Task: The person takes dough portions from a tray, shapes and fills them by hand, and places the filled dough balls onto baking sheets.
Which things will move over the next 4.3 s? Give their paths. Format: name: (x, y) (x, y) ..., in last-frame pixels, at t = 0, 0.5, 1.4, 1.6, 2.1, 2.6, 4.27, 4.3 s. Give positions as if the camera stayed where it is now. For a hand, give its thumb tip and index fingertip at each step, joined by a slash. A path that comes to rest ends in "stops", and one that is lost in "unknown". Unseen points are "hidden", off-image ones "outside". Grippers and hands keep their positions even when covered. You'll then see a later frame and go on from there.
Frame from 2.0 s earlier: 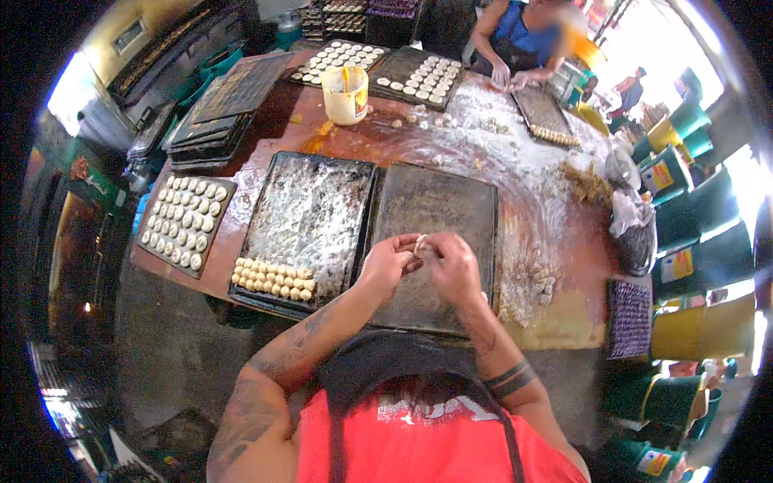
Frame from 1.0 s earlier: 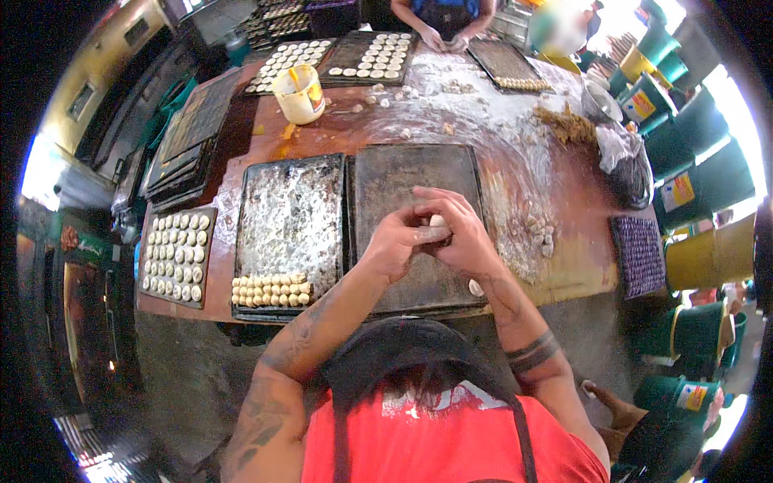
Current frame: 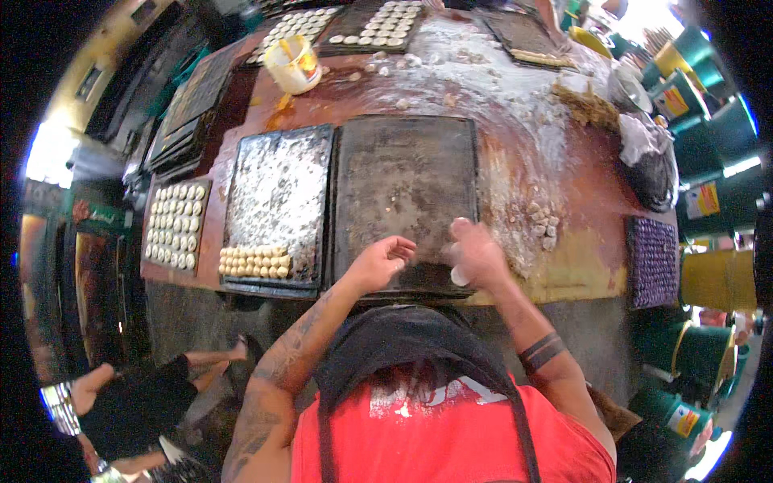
round pale dough ball: hidden hidden (421, 203) (421, 193) (426, 212) (453, 213) (467, 205) (467, 205)
left hand: (400, 263)/(410, 247) (292, 242)/(287, 241) (409, 201)/(414, 188) (413, 200)/(414, 187) (429, 208)/(437, 198) (435, 240)/(435, 207) (369, 203)/(374, 192) (370, 205)/(375, 193)
right hand: (470, 241)/(470, 218) (560, 221)/(560, 219) (420, 213)/(423, 196) (420, 199)/(424, 182) (418, 223)/(414, 196) (456, 221)/(459, 203) (372, 219)/(364, 203) (375, 218)/(371, 198)

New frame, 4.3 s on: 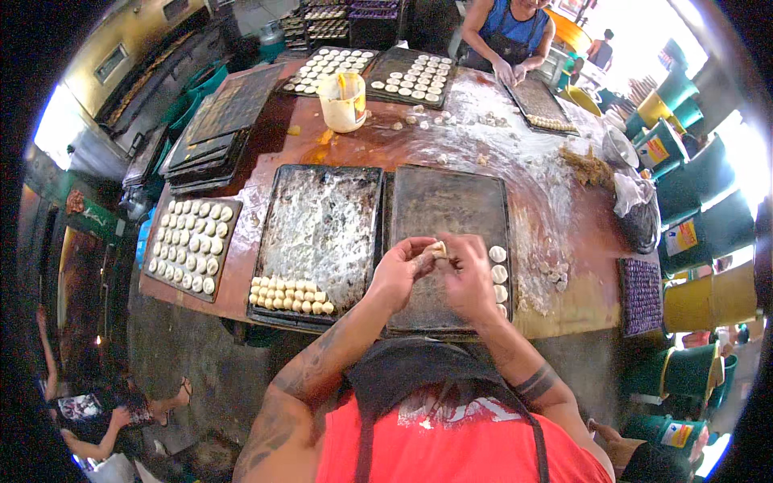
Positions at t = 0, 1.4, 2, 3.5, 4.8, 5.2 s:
round pale dough ball: (437, 249) (495, 247) (497, 236) stops
round pale dough ball: hidden hidden hidden (499, 239) (495, 219) (495, 219)
left hand: (432, 251)/(432, 240) (484, 267)/(469, 250) (395, 295)/(388, 291) (499, 240)/(495, 232) (444, 295)/(439, 287) (316, 290)/(307, 284)
right hand: (440, 262)/(439, 245) (488, 252)/(487, 245) (530, 252)/(529, 242) (511, 248)/(511, 230) (503, 230)/(502, 214) (573, 266)/(572, 264)

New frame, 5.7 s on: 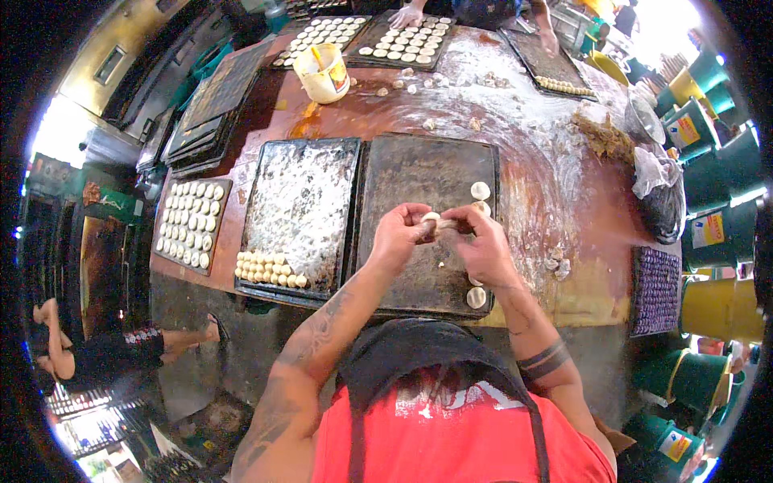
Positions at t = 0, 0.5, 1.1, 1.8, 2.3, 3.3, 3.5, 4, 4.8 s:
round pale dough ball: (431, 220) (469, 211) (461, 193) (483, 169) stops
round pale dough ball: hidden hidden hidden hidden hidden (426, 224) (437, 217) (452, 195) (448, 236)
left hand: (428, 222)/(426, 210) (457, 213)/(460, 201) (458, 198)/(456, 188) (458, 219)/(447, 193) (410, 261)/(409, 252) (426, 229)/(429, 218) (431, 216)/(432, 204) (447, 208)/(444, 190) (444, 242)/(446, 231)
right hand: (452, 228)/(453, 218) (465, 213)/(461, 207) (453, 215)/(455, 187) (485, 177)/(485, 171) (508, 189)/(509, 176) (435, 231)/(431, 214) (441, 227)/(444, 207) (458, 204)/(458, 187) (447, 257)/(456, 241)

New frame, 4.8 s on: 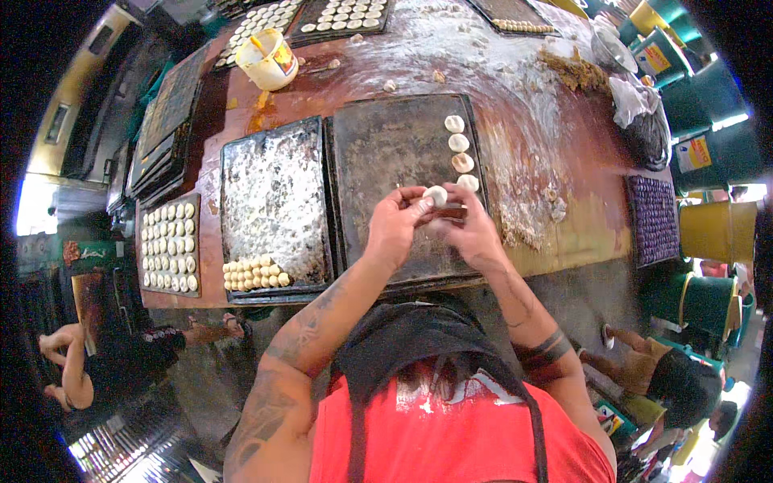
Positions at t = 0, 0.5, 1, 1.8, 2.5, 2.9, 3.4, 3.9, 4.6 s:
round pale dough ball: (436, 197) (446, 229) (453, 257) stops
round pale dough ball: hidden hidden hidden (407, 197) (422, 177) (455, 195) (451, 230) stops
left hand: (433, 204)/(432, 192) (427, 239)/(425, 222) (310, 265)/(306, 262) (409, 196)/(408, 185) (417, 174)/(411, 158) (445, 201)/(447, 195) (424, 224)/(407, 195) (328, 246)/(321, 238) (391, 181)/(393, 171)
right hand: (439, 218)/(445, 200) (463, 270)/(454, 250) (558, 199)/(555, 188) (422, 199)/(416, 181) (434, 183)/(430, 162) (431, 215)/(429, 186) (459, 229)/(455, 219) (541, 199)/(544, 184) (440, 188)/(442, 175)

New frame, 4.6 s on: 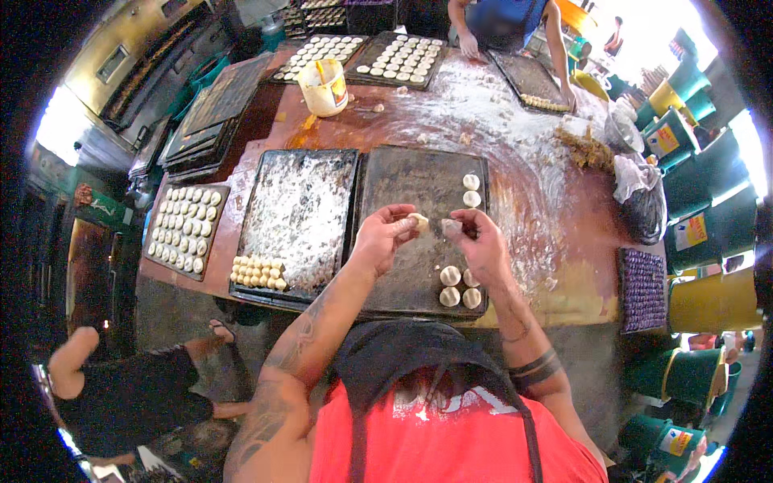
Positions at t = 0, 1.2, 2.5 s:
round pale dough ball: (418, 222) (427, 213) (451, 253)
left hand: (409, 217)/(411, 210) (424, 216)/(427, 207) (315, 257)/(311, 254)
right hand: (449, 230)/(453, 219) (432, 239)/(427, 214) (534, 259)/(540, 249)

